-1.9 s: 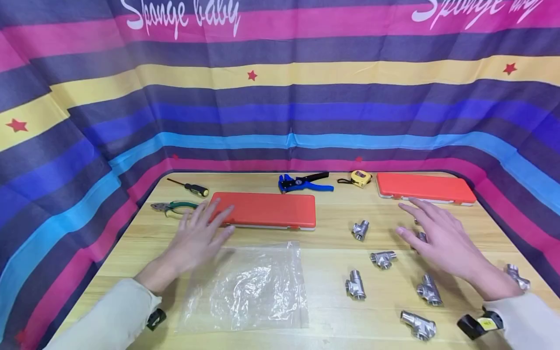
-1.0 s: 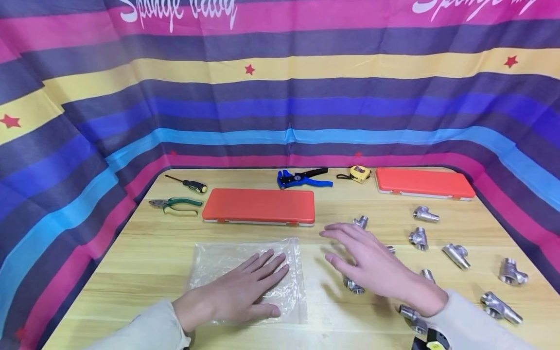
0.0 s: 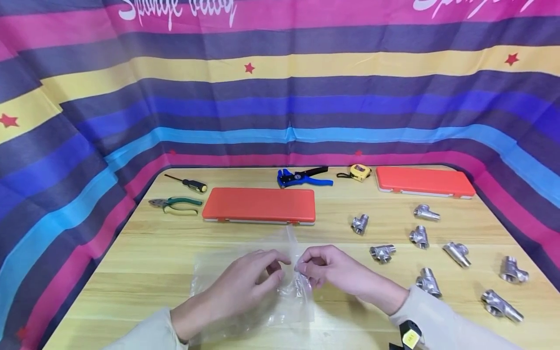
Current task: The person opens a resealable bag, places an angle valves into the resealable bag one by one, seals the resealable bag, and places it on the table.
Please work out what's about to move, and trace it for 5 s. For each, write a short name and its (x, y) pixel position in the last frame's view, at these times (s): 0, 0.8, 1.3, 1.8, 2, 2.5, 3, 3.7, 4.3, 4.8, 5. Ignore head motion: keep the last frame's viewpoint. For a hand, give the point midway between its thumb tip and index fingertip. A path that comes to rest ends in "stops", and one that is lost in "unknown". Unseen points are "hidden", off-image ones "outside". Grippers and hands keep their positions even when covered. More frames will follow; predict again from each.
clear resealable plastic bag: (254, 287) (250, 290) (249, 290) (249, 291) (250, 288) (247, 286) (251, 272) (254, 269) (257, 273) (263, 273) (266, 271)
left hand: (287, 274) (288, 272) (289, 274) (284, 276) (268, 276) (275, 269) (273, 283) (285, 284) (290, 288) (262, 282) (257, 278)
right hand: (298, 275) (287, 281) (287, 279) (289, 280) (304, 271) (293, 293) (303, 282) (288, 270) (290, 271) (291, 258) (291, 252)

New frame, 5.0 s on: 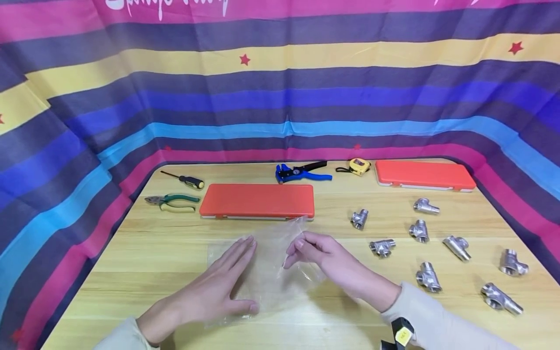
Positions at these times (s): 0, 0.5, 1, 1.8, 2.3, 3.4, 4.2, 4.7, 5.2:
silver angle valve: (382, 247) (382, 247) (382, 247) (382, 247) (382, 247) (382, 247) (382, 247) (381, 245) (336, 252)
left hand: (256, 276) (251, 270) (251, 276) (255, 268) (282, 265) (273, 256) (267, 255) (267, 257) (270, 259)
right hand: (290, 250) (295, 243) (297, 242) (293, 252) (288, 272) (301, 255) (394, 247) (390, 246) (343, 254)

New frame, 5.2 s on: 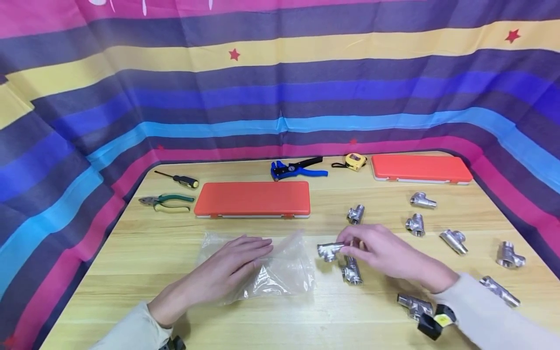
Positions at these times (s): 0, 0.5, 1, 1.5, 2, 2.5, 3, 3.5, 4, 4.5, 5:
silver angle valve: (330, 251) (287, 264) (264, 269) (264, 269) (264, 269) (264, 269) (264, 269) hidden hidden hidden hidden
silver angle valve: (351, 272) (351, 272) (351, 272) (351, 272) (342, 257) (297, 260) (272, 260) stops
silver angle valve: (355, 214) (355, 214) (355, 214) (355, 214) (355, 214) (355, 214) (355, 214) (355, 214) (355, 217) (335, 234) (292, 254)
right hand: (338, 252) (294, 265) (302, 253) (353, 261) (350, 260) (306, 265) (303, 253) (367, 204) (362, 218) (345, 241) (301, 260)

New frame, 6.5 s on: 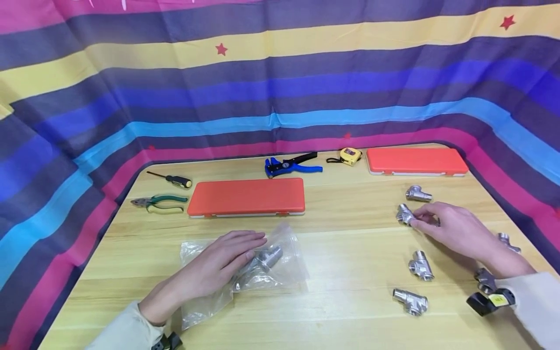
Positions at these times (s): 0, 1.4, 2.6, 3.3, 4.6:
silver angle valve: (406, 215) (281, 259) hidden hidden hidden
silver angle valve: (418, 194) (418, 194) (418, 194) (417, 195) (278, 249)
right hand: (413, 221) (293, 260) (414, 184) (430, 201) (286, 255)

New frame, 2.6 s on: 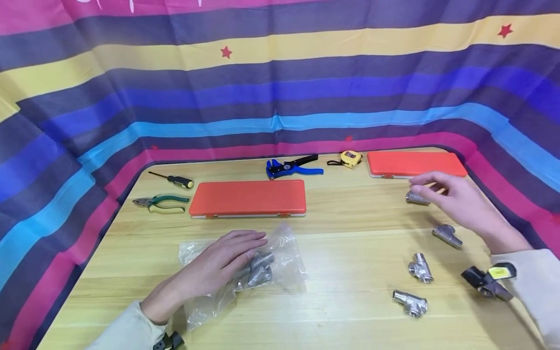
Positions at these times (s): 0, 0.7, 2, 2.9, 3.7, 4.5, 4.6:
silver angle valve: (417, 197) (417, 197) (280, 249) hidden hidden hidden hidden
silver angle valve: (447, 235) (447, 235) (447, 235) (447, 235) (490, 254) (481, 254) (477, 253)
right hand: (414, 187) (429, 204) (288, 256) (338, 232) (479, 232) (475, 244) (471, 244)

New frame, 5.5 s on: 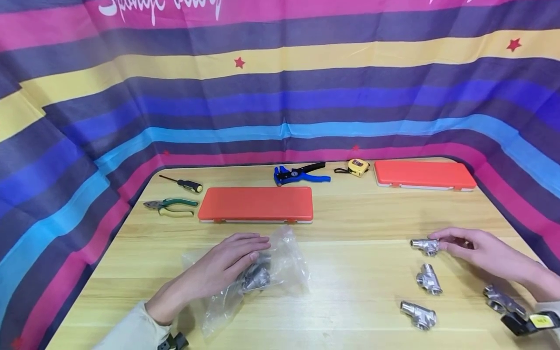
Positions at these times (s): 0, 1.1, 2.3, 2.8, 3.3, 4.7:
silver angle valve: (426, 246) (391, 240) (282, 254) hidden hidden hidden
right hand: (437, 243) (401, 246) (288, 255) (288, 253) (438, 234) unknown

